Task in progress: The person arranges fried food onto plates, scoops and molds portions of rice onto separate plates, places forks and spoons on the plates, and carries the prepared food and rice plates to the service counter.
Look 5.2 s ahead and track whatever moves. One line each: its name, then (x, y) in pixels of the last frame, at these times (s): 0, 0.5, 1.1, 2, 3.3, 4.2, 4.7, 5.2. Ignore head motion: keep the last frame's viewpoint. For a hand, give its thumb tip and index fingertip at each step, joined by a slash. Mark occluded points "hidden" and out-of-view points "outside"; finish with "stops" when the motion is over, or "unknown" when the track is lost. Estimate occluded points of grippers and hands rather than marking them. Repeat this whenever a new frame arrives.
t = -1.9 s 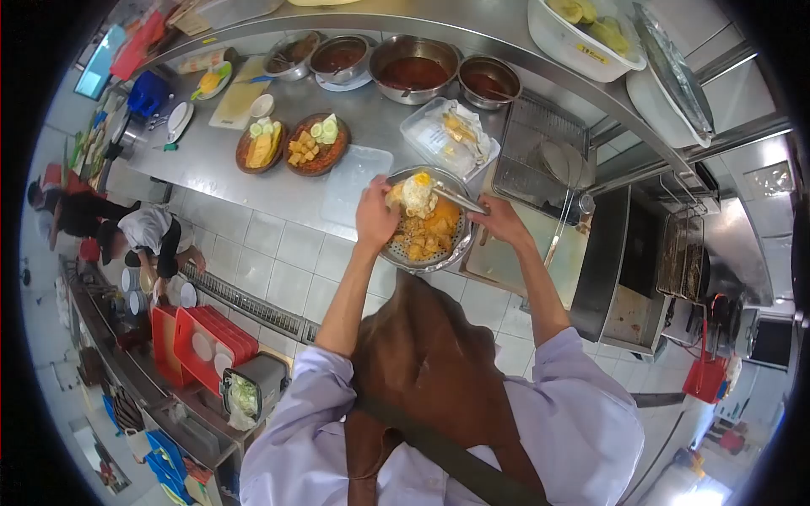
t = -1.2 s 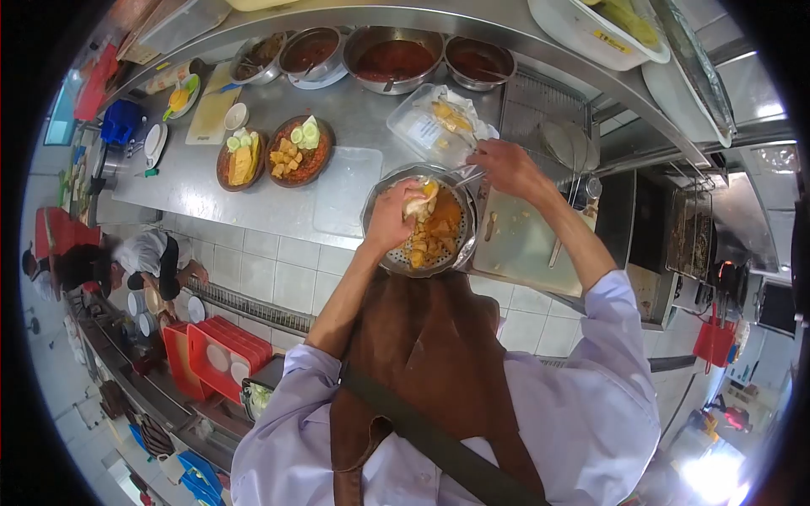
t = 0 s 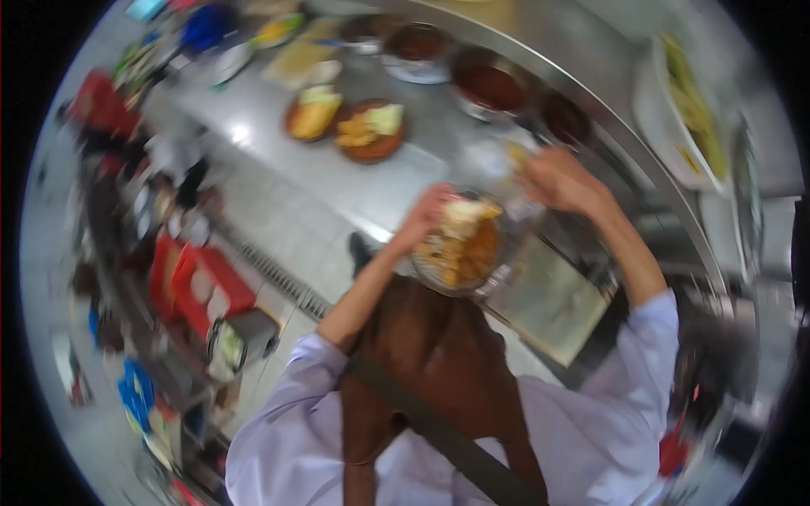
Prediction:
perforated steel bowl of fried food: (461, 244) (461, 244) (461, 244) (461, 244) (462, 253) (590, 464) (641, 430) (647, 391)
metal tongs: (510, 192) (477, 167) (272, 86) (296, 73) (493, 275) (596, 475) (652, 427) hidden
fried egg: (468, 213) (439, 186) (278, 118) (297, 115) stops
left hand: (446, 228)/(454, 189) (408, 209)/(416, 175) (269, 130)/(260, 112) (271, 127)/(268, 116) (419, 241)/(417, 211) (580, 452)/(592, 437) (627, 434)/(626, 429) (614, 422)/(615, 420)
right hand: (534, 193)/(538, 184) (504, 167)/(497, 155) (288, 71)/(284, 70) (309, 76)/(314, 70) (493, 284)/(517, 282) (595, 483)/(598, 483) (653, 431)/(655, 428) (652, 400)/(654, 398)

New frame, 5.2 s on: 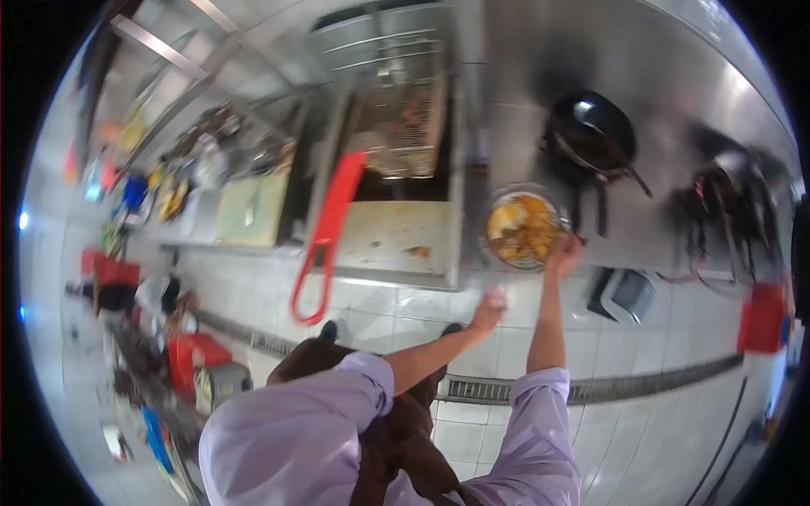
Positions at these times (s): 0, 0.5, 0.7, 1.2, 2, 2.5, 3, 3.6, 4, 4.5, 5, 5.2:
wire fryer basket with red handle: (400, 126) (400, 126) (400, 126) (400, 126) (342, 76) (359, 73) (349, 67) (349, 58) (387, 59) (408, 90) (391, 99) (394, 104)
long-handled mesh strainer: hidden hidden hidden hidden (196, 208) (260, 210) (266, 209) (282, 194) (260, 194) (249, 241) (197, 225) (181, 219)
fried brown meat pieces: (415, 124) (415, 124) (415, 124) (398, 125) (369, 127) (404, 131) (373, 153) (374, 163) (353, 161) (346, 208) (277, 196) (254, 190)
left hand: (498, 307)/(495, 303) (282, 265)/(275, 263) (239, 217)/(226, 209) (244, 203)/(236, 195) (219, 299)/(226, 285) (249, 324)/(262, 309) (244, 335)/(261, 318) (252, 303)/(262, 292) (248, 304)/(259, 289) (261, 342)/(269, 326) (211, 323)/(218, 309) (190, 307)/(199, 295)
right hand: (562, 236)/(569, 233) (485, 230)/(479, 217) (296, 205)/(309, 194) (297, 170)/(280, 181) (257, 312)/(267, 317) (314, 308)/(320, 310) (363, 287)/(371, 276) (362, 271)/(371, 261) (335, 278)/(340, 278) (335, 231)/(334, 232) (288, 160)/(275, 168) (289, 143)/(267, 152)

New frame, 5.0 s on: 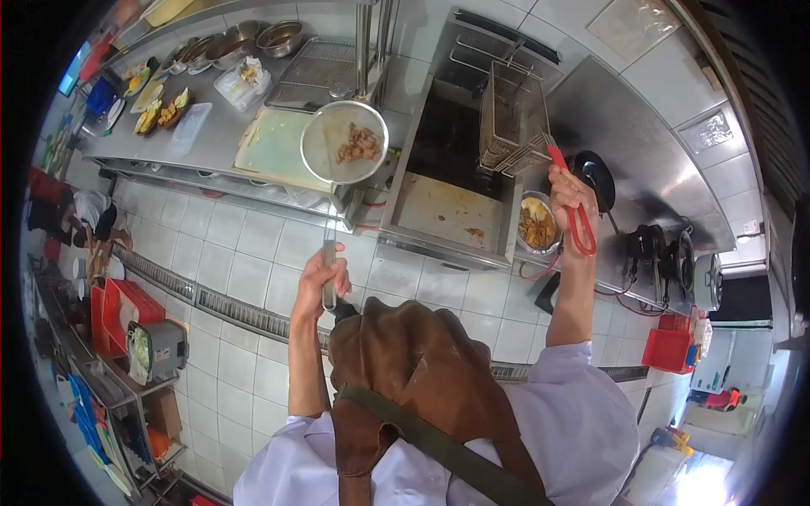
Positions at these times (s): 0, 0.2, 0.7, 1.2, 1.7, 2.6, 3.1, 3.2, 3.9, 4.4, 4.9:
long-handled mesh strainer: (344, 143) (307, 126) (257, 116) (238, 105) (181, 88) (179, 98) (176, 98) (174, 97) (173, 97) (170, 93) (218, 78)
fried brown meat pieces: (358, 144) (324, 127) (276, 118) (255, 105) (194, 83) (184, 111) (179, 115) (179, 114) (178, 112) stops
left hand: (337, 266)/(344, 249) (299, 242)/(307, 227) (242, 211)/(252, 200) (214, 183)/(223, 180) (154, 151)/(157, 150) (162, 114)/(160, 107) (155, 111)/(156, 103) (156, 110)/(158, 101) (161, 109)/(165, 98) (148, 107)/(149, 98) (155, 119)/(156, 114)
right hand: (569, 170)/(563, 170) (572, 161)/(568, 159) (490, 176)/(464, 173) (220, 174)/(218, 184) (177, 124)/(178, 130) (164, 139)/(167, 141) (159, 141)/(164, 143) (157, 140)/(162, 142) (150, 133)/(154, 137) (147, 130)/(151, 132) (171, 139)/(171, 146)

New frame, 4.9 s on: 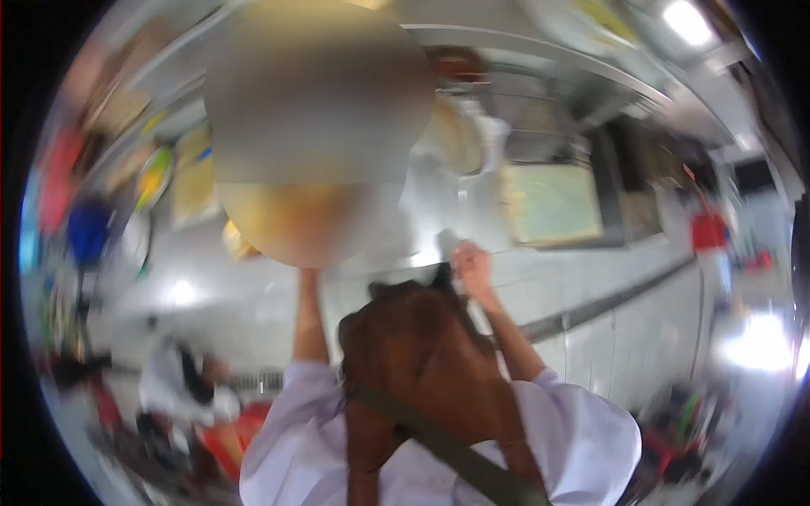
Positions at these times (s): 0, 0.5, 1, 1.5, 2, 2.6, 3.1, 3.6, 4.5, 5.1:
long-handled mesh strainer: (453, 137) (689, 171) (658, 139) stops
left hand: (311, 222)/(309, 212) (339, 221)/(330, 214) (370, 244)/(356, 234) (341, 222)/(332, 211) (312, 208)/(310, 199) (315, 203)/(317, 191) (317, 198)/(308, 186) (309, 201)/(301, 187) (320, 200)/(310, 181) (316, 207)/(317, 186)
right hand: (458, 248)/(457, 258) (657, 216)/(657, 218) (693, 179)/(698, 183) (458, 166)/(454, 158) (340, 188)/(333, 191) (340, 185)/(326, 186) (335, 185)/(325, 188) (328, 174)/(317, 178) (346, 187)/(333, 188) (355, 207)/(352, 199)

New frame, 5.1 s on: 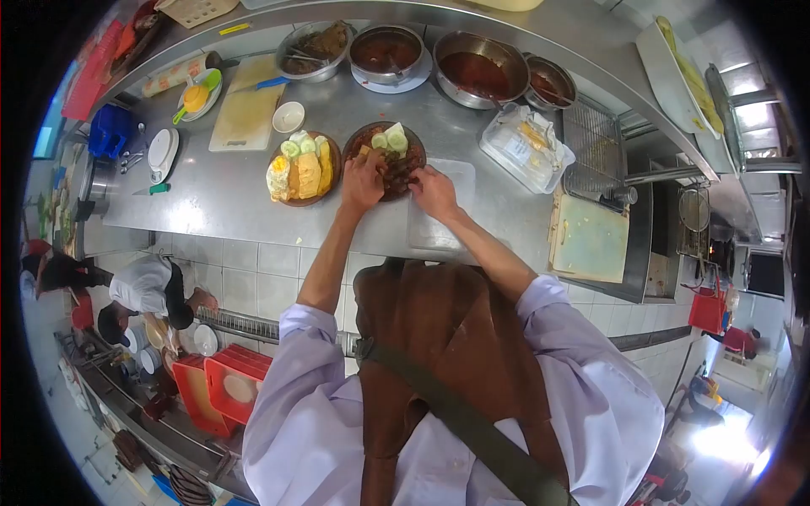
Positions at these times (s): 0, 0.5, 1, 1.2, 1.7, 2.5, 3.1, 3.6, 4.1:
left hand: (378, 175)/(386, 155) (390, 194)/(389, 168) (326, 230)/(317, 216) (314, 264)/(307, 253) (307, 336)/(309, 331) (236, 327)/(242, 320) (204, 292)/(211, 286) (187, 287)/(191, 282) (144, 267)/(147, 265)
right hand: (416, 188)/(416, 179) (406, 183)/(414, 178) (432, 213)/(435, 205) (443, 238)/(444, 232) (388, 357)/(386, 353) (264, 270)/(262, 269) (268, 292)/(272, 286) (132, 298)/(134, 281) (104, 286)/(108, 271)

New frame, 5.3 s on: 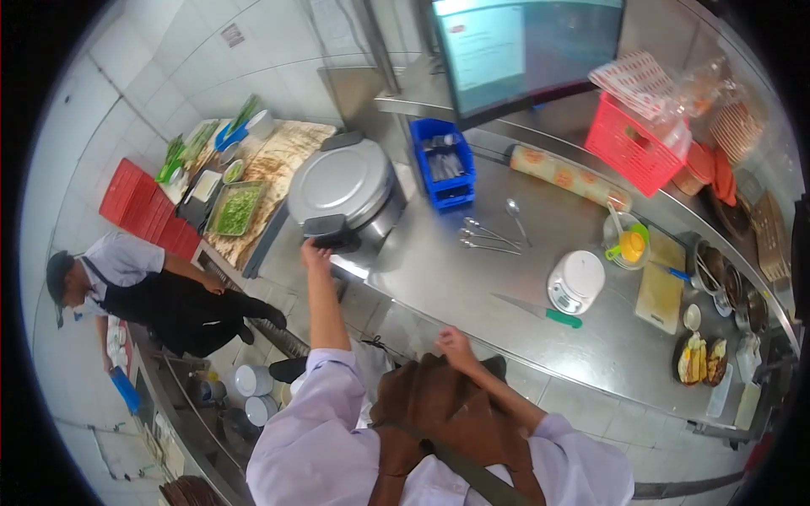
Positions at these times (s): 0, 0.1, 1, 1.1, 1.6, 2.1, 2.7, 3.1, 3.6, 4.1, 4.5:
silver rice cooker lid: (338, 183) (338, 182) (324, 97) (318, 98) (329, 96) (330, 103) (330, 103) (330, 103) (330, 103) hidden hidden
left hand: (311, 237)/(314, 238) (310, 236)/(314, 237) (293, 67)/(288, 60) (302, 62)/(296, 55) (299, 63)/(293, 60) (451, 350)/(459, 348) (473, 369)/(476, 365) (484, 324)/(483, 319) (485, 335)/(485, 332) (496, 336)/(496, 334) (500, 338)/(499, 336)
right hand: (437, 343)/(441, 333) (454, 350)/(457, 344) (483, 371)/(487, 371) (482, 373)/(487, 374) (508, 389)/(512, 391) (526, 413)/(525, 414) (529, 405)/(530, 405) (550, 344)/(560, 341) (540, 373)/(549, 370) (539, 387)/(546, 386) (537, 391)/(543, 389)

